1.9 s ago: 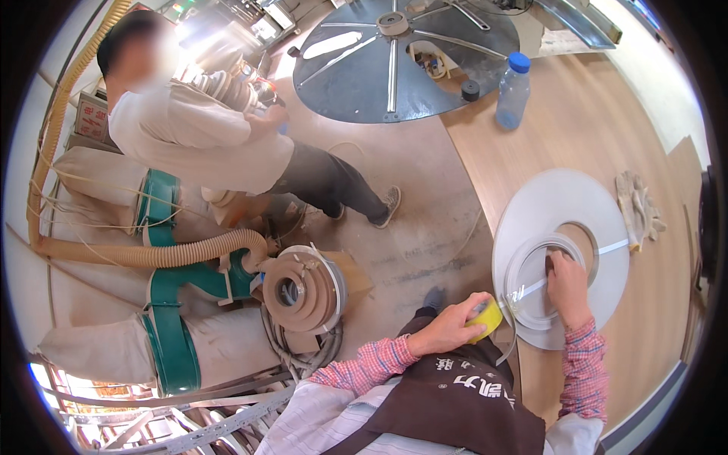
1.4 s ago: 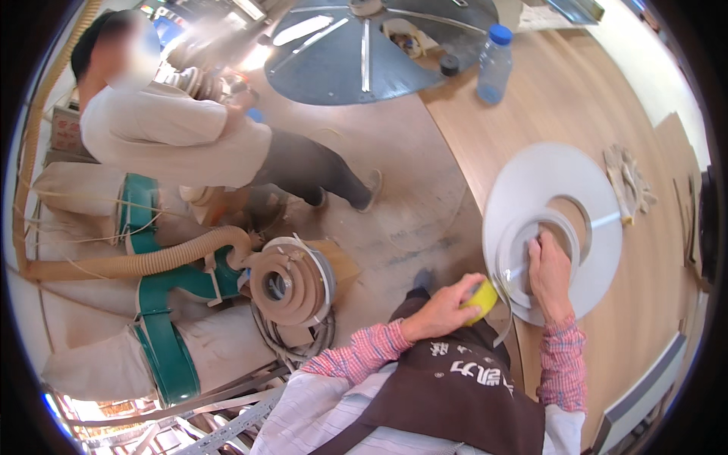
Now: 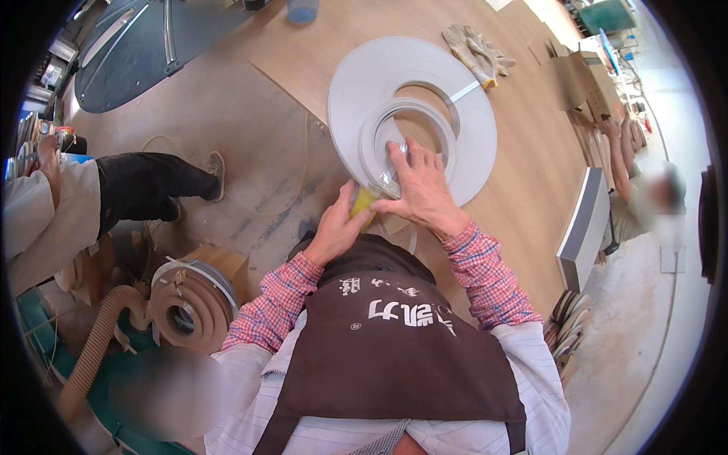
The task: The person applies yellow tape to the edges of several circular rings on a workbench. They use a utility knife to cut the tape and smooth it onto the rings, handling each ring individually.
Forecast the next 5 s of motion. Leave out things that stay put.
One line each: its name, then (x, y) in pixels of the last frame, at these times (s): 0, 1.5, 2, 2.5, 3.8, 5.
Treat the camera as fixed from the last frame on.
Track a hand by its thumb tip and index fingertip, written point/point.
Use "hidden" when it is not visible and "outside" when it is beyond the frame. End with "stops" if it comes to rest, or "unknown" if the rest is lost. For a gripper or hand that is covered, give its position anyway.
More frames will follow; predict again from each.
yellow tape roll: (363, 202) (424, 150) (420, 146) (431, 115) (455, 115) (451, 145)
small white edge banding coil: (407, 147) (449, 170) (453, 167) (455, 134) (456, 140) (435, 146)
large white edge banding coil: (414, 119) (427, 149) (430, 148) (432, 119) (436, 112) (436, 112)
left hand: (366, 208)/(356, 183) (419, 197)/(421, 164) (416, 173)/(417, 146) (390, 154)/(397, 129) (440, 109)/(440, 88) (435, 110)/(428, 98)
right hand: (376, 203)/(393, 143) (441, 248)/(427, 162) (446, 242)/(434, 164) (437, 195)/(431, 138) (446, 137)/(467, 116) (469, 166)/(460, 161)

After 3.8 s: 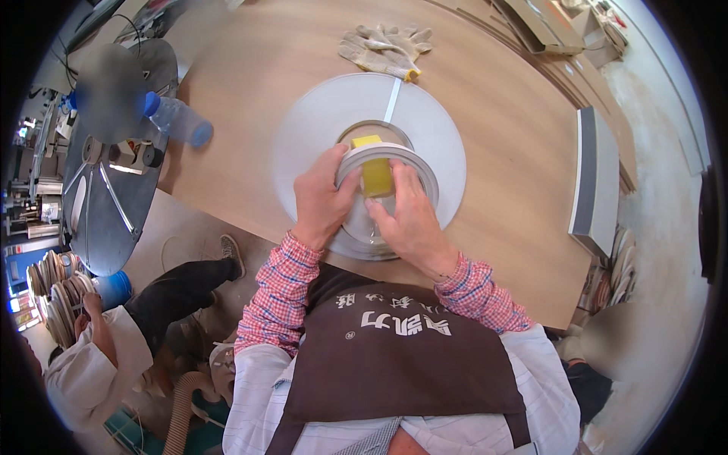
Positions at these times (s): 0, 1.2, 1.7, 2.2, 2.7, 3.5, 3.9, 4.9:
yellow tape roll: (374, 168) (387, 197) (386, 225) (369, 223) (376, 265) (364, 305) (365, 287) (360, 287)
small white edge banding coil: (386, 196) (378, 197) (372, 199) (377, 202) (366, 196) (360, 223) (357, 230) (359, 212)
large white edge banding coil: (371, 159) (371, 159) (371, 159) (371, 159) (371, 159) (362, 197) stops
left hand: (357, 169)/(347, 145) (362, 160)/(353, 148) (353, 160)/(342, 148) (368, 211)/(354, 183) (369, 251)/(357, 227) (361, 300)/(352, 284) (362, 274)/(357, 258) (356, 267)/(363, 264)
right hand: (372, 201)/(389, 161) (412, 213)/(404, 207) (408, 248)/(397, 238) (402, 263)/(397, 218) (386, 240)/(383, 197) (378, 267)/(374, 223) (367, 280)/(358, 227) (355, 265)/(343, 228)

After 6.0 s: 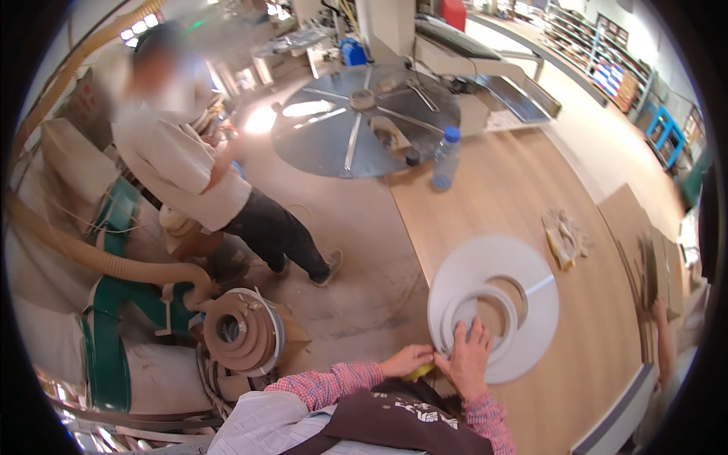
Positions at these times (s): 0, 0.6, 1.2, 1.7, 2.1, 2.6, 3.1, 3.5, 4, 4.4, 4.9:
yellow tape roll: (420, 370) (422, 366) (439, 367) (430, 367) (414, 365) (410, 372) (419, 381) (416, 390) (402, 380) (401, 400) (406, 401)
small white edge banding coil: (480, 323) (481, 320) (489, 321) (487, 321) (477, 323) (476, 324) (475, 329) (470, 333) (487, 341) hidden hidden
left hand: (434, 355)/(438, 359) (441, 356)/(441, 362) (456, 355)/(457, 356) (450, 358)/(450, 358) (433, 353)/(433, 356) (419, 358)/(424, 359) (422, 375)/(430, 365) (419, 388)/(426, 384) (414, 393)/(422, 384) (407, 405)/(418, 393) (405, 405)/(415, 396)
right hand: (439, 356)/(463, 325) (445, 355)/(469, 322) (463, 359)/(483, 326) (453, 357)/(477, 327) (441, 357)/(468, 324) (432, 359)/(456, 320) (441, 371)/(464, 330) (440, 380)/(463, 338) (444, 387)/(475, 336) (449, 397)/(482, 347) (448, 407)/(486, 360)

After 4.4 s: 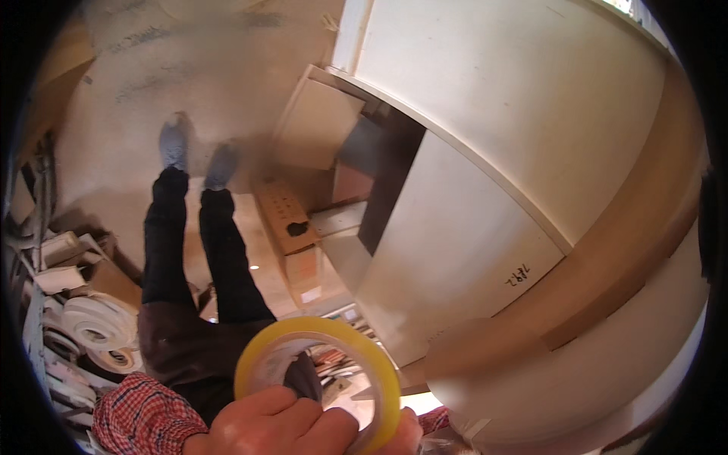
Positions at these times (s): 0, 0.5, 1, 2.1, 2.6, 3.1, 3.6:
yellow tape roll: (318, 389) (325, 376) (339, 378) (218, 403) outside outside outside
small white edge banding coil: hidden hidden hidden (568, 310) (579, 321) stops
left hand: (362, 434)/(404, 421) (348, 421)/(399, 432) (339, 419)/(396, 443) (240, 418)/(252, 398) outside outside outside
right hand: (438, 385)/(556, 327) (425, 397)/(538, 346) (423, 405)/(534, 356) (458, 340)/(582, 327) (466, 279)/(513, 242) outside outside

